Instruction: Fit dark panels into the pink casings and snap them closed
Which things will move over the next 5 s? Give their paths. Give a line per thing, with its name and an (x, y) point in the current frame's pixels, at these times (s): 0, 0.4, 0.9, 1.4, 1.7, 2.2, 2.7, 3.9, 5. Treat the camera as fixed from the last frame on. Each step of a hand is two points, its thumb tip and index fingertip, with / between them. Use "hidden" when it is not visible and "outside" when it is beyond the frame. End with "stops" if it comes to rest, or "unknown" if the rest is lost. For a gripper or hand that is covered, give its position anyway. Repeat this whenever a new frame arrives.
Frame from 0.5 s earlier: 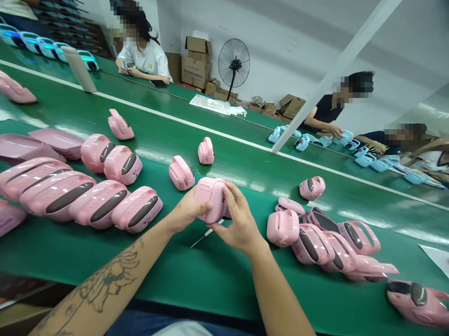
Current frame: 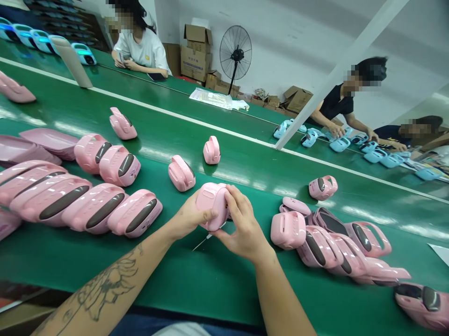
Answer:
pink casing with handle: (213, 205) (216, 207) (211, 209) (222, 200) (219, 200) (216, 203) (216, 200) (213, 202) (216, 191)
left hand: (219, 213)/(224, 187) (225, 211)/(226, 189) (222, 208)/(228, 187) (229, 201)/(229, 187) (228, 203)/(225, 185) (228, 207)/(225, 186) (225, 205)/(223, 187) (225, 209)/(215, 189) (210, 205)/(213, 175)
right hand: (212, 226)/(225, 191) (217, 227)/(231, 192) (216, 225)/(227, 188) (213, 228)/(233, 185) (213, 223)/(232, 186) (211, 224)/(231, 187) (207, 228)/(230, 188) (208, 232)/(222, 197) (234, 202)/(220, 190)

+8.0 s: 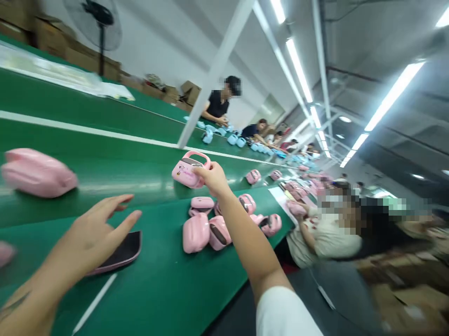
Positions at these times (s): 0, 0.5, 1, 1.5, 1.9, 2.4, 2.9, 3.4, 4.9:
pink casing with handle: (191, 170) (219, 182) (236, 189) stops
pink casing with handle: (39, 174) (39, 174) (83, 190) (120, 203) (127, 202) (174, 216) (179, 215) stops
pink casing with handle: (78, 180) (78, 180) (78, 180) (78, 180) (78, 180) (78, 180) (82, 193) outside (103, 244)
dark panel with pink rim: (121, 253) (122, 250) (122, 248) (108, 265) (108, 265) (100, 268) (83, 287) (83, 287) (123, 231)

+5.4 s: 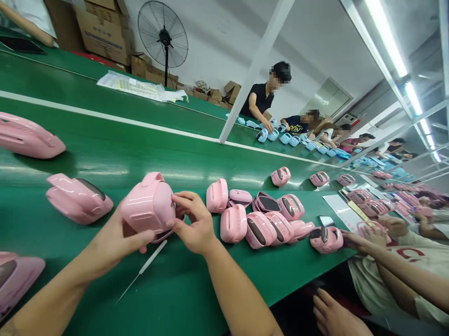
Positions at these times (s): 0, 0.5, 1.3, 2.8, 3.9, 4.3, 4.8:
pink casing with handle: (149, 207) (115, 229) (111, 237) (115, 237) (109, 241) (115, 232) (107, 218)
right hand: (163, 224)/(167, 199) (148, 254)/(162, 210) (149, 258)/(157, 208) (137, 266)/(151, 218) (133, 271)/(147, 215) (133, 265)/(156, 210) (156, 242)/(181, 196)

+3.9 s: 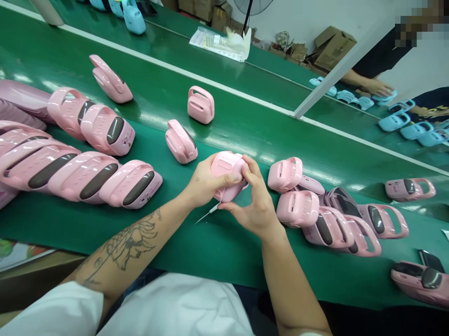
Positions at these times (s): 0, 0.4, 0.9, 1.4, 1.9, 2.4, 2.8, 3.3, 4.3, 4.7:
pink casing with handle: (228, 175) (248, 165) (236, 143) (237, 158) (218, 162) (220, 133) (218, 130) (269, 131) (320, 139) (320, 139)
left hand: (243, 178)/(236, 158) (236, 189)/(236, 144) (229, 172)/(230, 138) (206, 142)/(227, 154) (186, 138)/(214, 153) (186, 121)/(220, 139) (192, 120)/(211, 134) (230, 154)/(229, 146) (222, 180)/(230, 177) (229, 178)/(233, 176)
right hand: (217, 206)/(245, 166) (218, 202)/(256, 164) (240, 192)/(271, 159) (227, 191)/(244, 161) (253, 177)/(239, 157) (267, 146)/(241, 140) (254, 143)/(232, 134) (263, 135)/(277, 133) (244, 179)/(243, 177) (246, 178)/(246, 175)

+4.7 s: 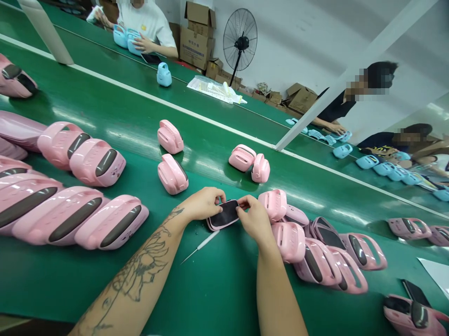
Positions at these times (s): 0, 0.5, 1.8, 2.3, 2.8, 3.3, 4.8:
pink casing with handle: (242, 158) (242, 158) (226, 159) (223, 174) (223, 178) (212, 182) (216, 191)
dark panel with pink rim: (224, 214) (258, 190) (263, 195) (246, 185) (242, 189) hidden hidden
left hand: (220, 210)/(224, 208) (244, 163)/(246, 172) (233, 171)/(223, 138) (227, 183)/(223, 151) (230, 200)/(227, 158) (224, 187)/(225, 155) (233, 192)/(236, 172)
right hand: (237, 208)/(237, 205) (269, 188)/(244, 184) (280, 190)/(248, 168) (250, 176)/(235, 164) (251, 176)/(224, 170) (205, 209)/(238, 165) (213, 214)/(235, 169)

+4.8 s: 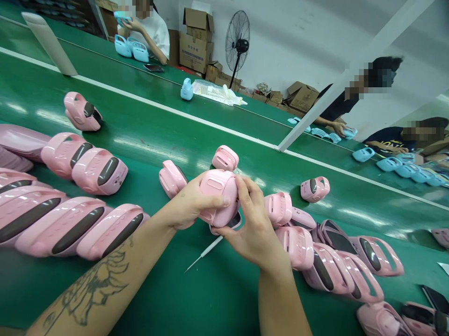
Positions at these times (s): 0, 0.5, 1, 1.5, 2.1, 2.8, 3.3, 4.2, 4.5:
pink casing with handle: (219, 197) (218, 195) (220, 200) (220, 201) (214, 197) (204, 175) (219, 187) (230, 200) (231, 188)
left hand: (236, 201)/(239, 177) (239, 200)/(232, 171) (237, 206)/(231, 171) (240, 210)/(225, 173) (234, 196)/(222, 172) (205, 184)/(199, 148) (186, 153)/(217, 165) (178, 165)/(222, 180) unknown

